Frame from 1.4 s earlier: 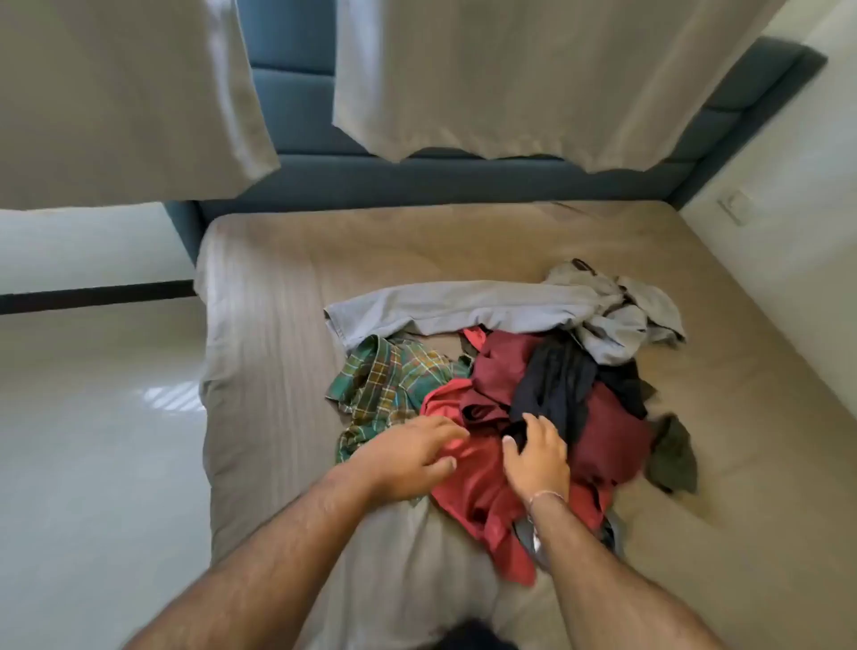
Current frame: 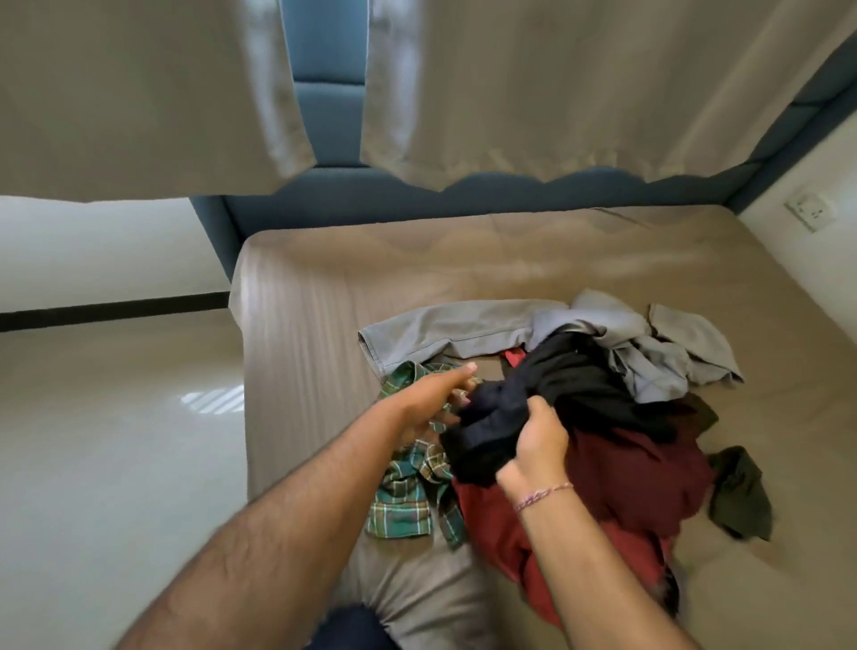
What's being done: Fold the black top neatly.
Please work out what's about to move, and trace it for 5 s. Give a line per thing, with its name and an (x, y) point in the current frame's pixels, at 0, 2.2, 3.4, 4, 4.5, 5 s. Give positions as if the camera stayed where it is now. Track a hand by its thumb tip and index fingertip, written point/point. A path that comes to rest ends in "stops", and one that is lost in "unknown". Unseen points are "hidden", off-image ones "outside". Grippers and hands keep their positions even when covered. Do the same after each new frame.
black zip-neck top: (522, 409) (369, 442) (407, 542) (417, 625) outside (415, 621)
bunch of red, maroon and green plaid clothes: (562, 476) (678, 477) (665, 473) stops
left hand: (479, 367)/(482, 395) (612, 489)/(605, 454) (398, 511)/(410, 513) (358, 564)/(381, 558) outside/(461, 595) (399, 584)/(418, 577)
right hand: (517, 393)/(508, 386) (612, 464)/(621, 458) (437, 510)/(434, 508) (451, 629)/(444, 576) (471, 564)/(454, 546) outside/(433, 604)

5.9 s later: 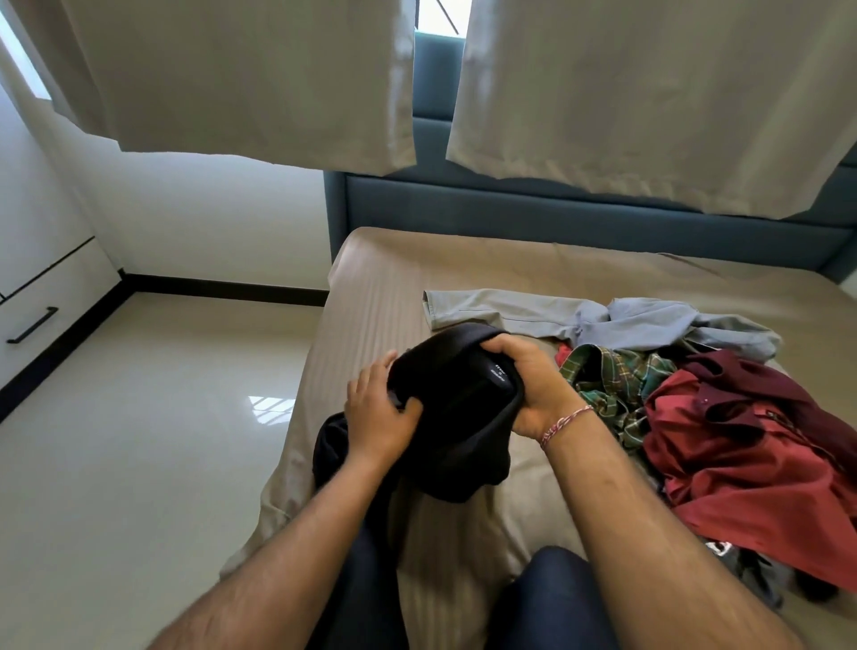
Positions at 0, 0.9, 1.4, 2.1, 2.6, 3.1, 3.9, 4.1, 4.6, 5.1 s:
black zip-neck top: (449, 415) (430, 444) (429, 444) (421, 457) stops
left hand: (416, 395)/(402, 361) (431, 476)/(438, 460) (463, 480)/(458, 483) (435, 492)/(439, 512) (436, 505)/(424, 535) (427, 493)/(426, 473) (440, 492)/(448, 499) (445, 496)/(448, 504) (439, 493)/(439, 500) (440, 477)/(436, 494)
right hand: (482, 345)/(459, 351) (461, 497)/(477, 475) (467, 474)/(470, 454) (446, 487)/(439, 479) (474, 456)/(470, 459) (465, 466)/(462, 465) (458, 484)/(458, 487) (462, 491)/(464, 494) (465, 475)/(463, 477) (450, 510)/(448, 507)

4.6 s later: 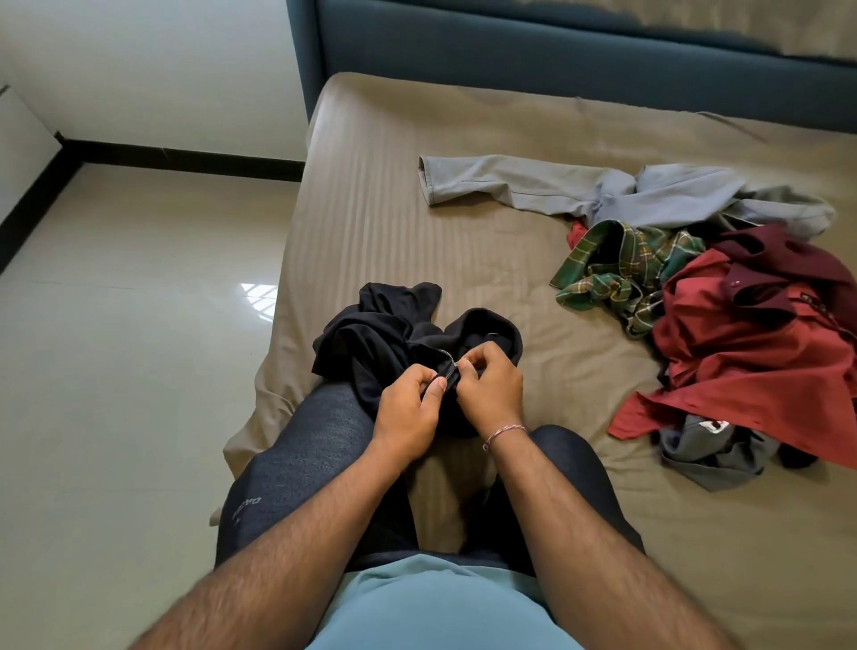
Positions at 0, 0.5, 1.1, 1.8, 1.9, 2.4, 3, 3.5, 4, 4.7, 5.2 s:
black zip-neck top: (412, 348) (415, 347) (415, 352) (414, 349) (415, 348) (419, 356) (424, 353) (408, 343) (399, 321) (380, 319) (335, 323)
left hand: (439, 379)/(439, 386) (439, 363)/(435, 380) (462, 386)/(463, 395) (454, 372)/(455, 385) (452, 371)/(455, 379) (461, 380)/(448, 410) (434, 380)/(437, 376) (468, 345)/(460, 314) (362, 246)/(341, 233) (334, 267)/(318, 223) (279, 270)/(293, 272)
right hand: (466, 361)/(465, 364) (450, 395)/(448, 393) (470, 373)/(472, 377) (460, 388)/(464, 390) (463, 396)/(459, 393) (498, 354)/(499, 358) (506, 377)/(529, 368) (468, 307)/(463, 317) (482, 277)/(481, 308) (470, 287)/(464, 290) (386, 330)/(383, 308)

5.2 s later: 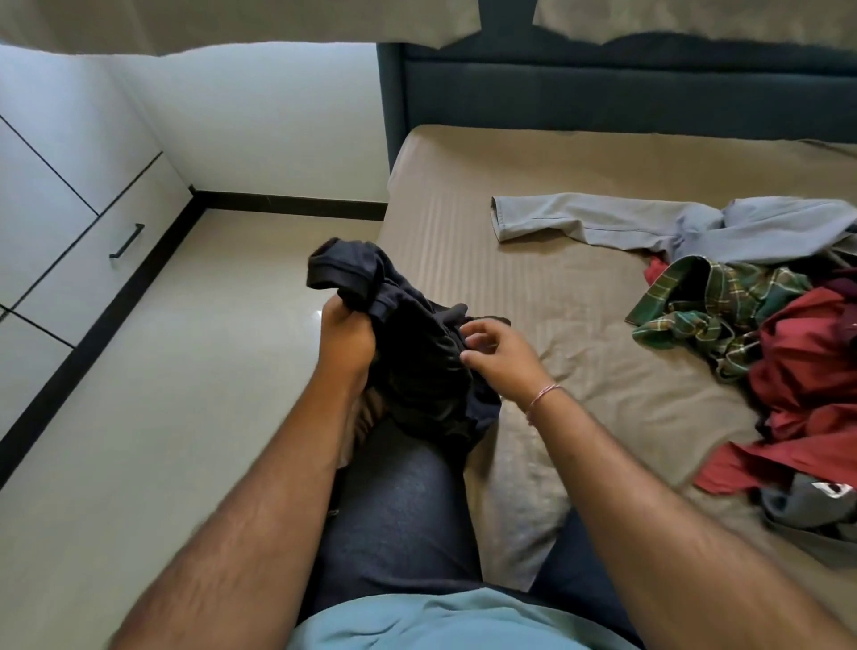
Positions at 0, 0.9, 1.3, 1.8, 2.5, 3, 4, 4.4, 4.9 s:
black zip-neck top: (415, 351) (446, 340) (495, 230) (497, 190) (519, 313) (515, 307) (516, 302) (504, 299) (559, 199)
left hand: (370, 301)/(382, 304) (464, 237)/(473, 235) outside (408, 22)/outside (404, 335)/(400, 337) (380, 319)/(405, 300) (410, 302)/(411, 307) (379, 263)/(393, 265) (394, 21)/(429, 20)
right hand: (461, 360)/(459, 339) (472, 235)/(487, 237) (583, 194)/(583, 193) (684, 176)/(671, 138) (618, 409)/(620, 392) (623, 363)/(632, 345) (694, 339)/(684, 341) (705, 296)/(710, 298) (846, 148)/outside

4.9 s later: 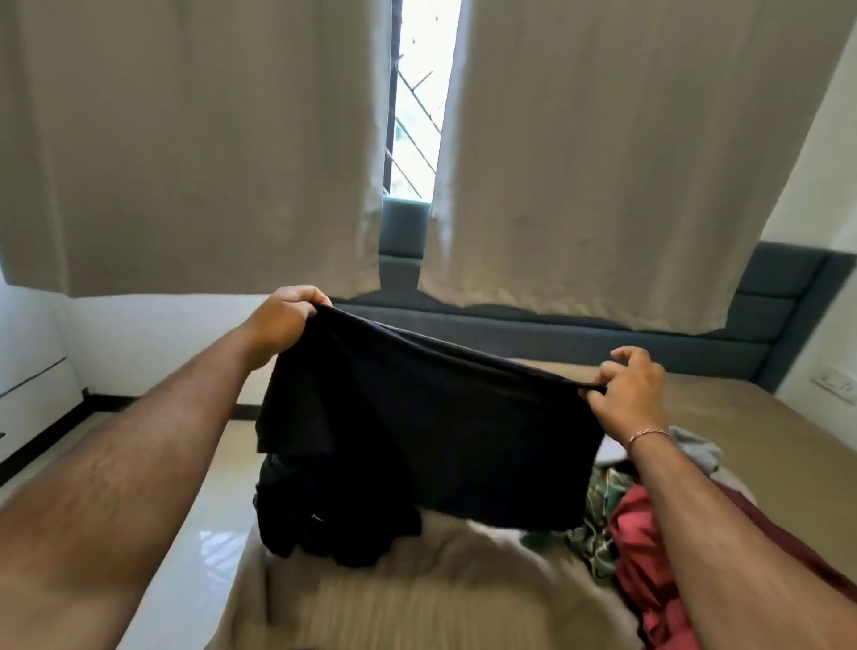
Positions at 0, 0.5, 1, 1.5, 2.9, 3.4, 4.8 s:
black zip-neck top: (422, 429) (422, 384) (426, 334) (423, 334) (400, 516) (388, 510) (409, 519)
left hand: (307, 318)/(330, 320) (271, 263)/(283, 264) (328, 221)/(337, 217) (277, 295)/(283, 281) (316, 466)/(323, 464) (259, 466)/(242, 466) (387, 556)/(387, 521)
right hand: (589, 397)/(593, 397) (591, 299)/(593, 309) (546, 298)/(547, 297) (590, 364)/(576, 337) (403, 544)/(405, 521) (408, 498)/(417, 479) (436, 612)/(441, 569)

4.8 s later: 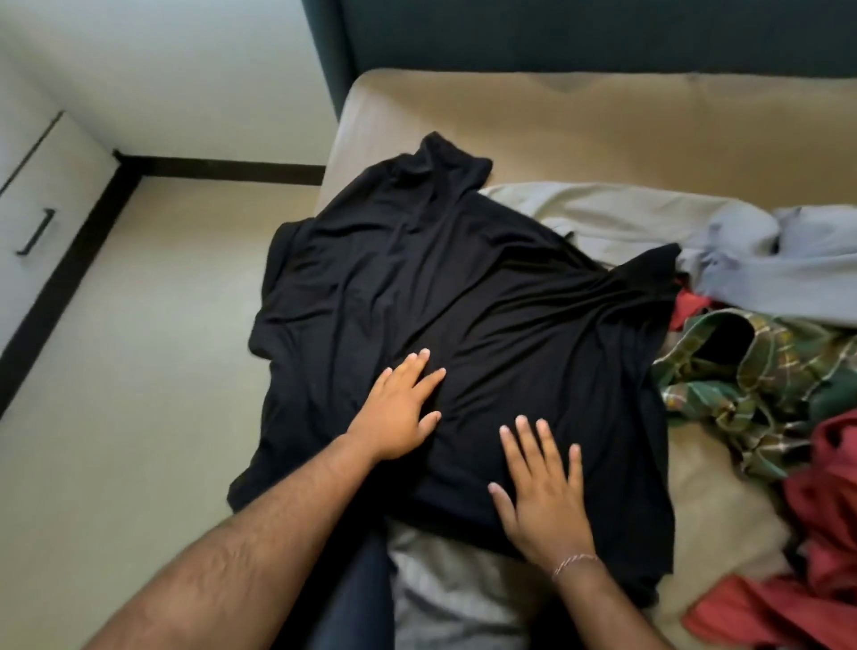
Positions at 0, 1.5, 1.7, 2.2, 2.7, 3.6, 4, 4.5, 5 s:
black zip-neck top: (469, 369) (426, 325) (446, 322) (465, 296) (463, 298) (445, 439) (443, 418) (449, 410) (439, 437)
left hand: (437, 413)/(438, 365) (199, 374)/(203, 366) (232, 266)/(237, 258) (338, 380)/(353, 331) (255, 341)/(284, 300) (259, 497)/(275, 435) (344, 412)/(377, 373) (298, 354)/(309, 356) (279, 342)/(274, 339)
right hand: (494, 489)/(507, 434) (682, 464)/(663, 447) (694, 367)/(681, 366) (572, 451)/(558, 383) (635, 391)/(610, 347) (621, 576)/(625, 508) (535, 480)/(537, 431) (612, 451)/(607, 436) (680, 478)/(682, 478)

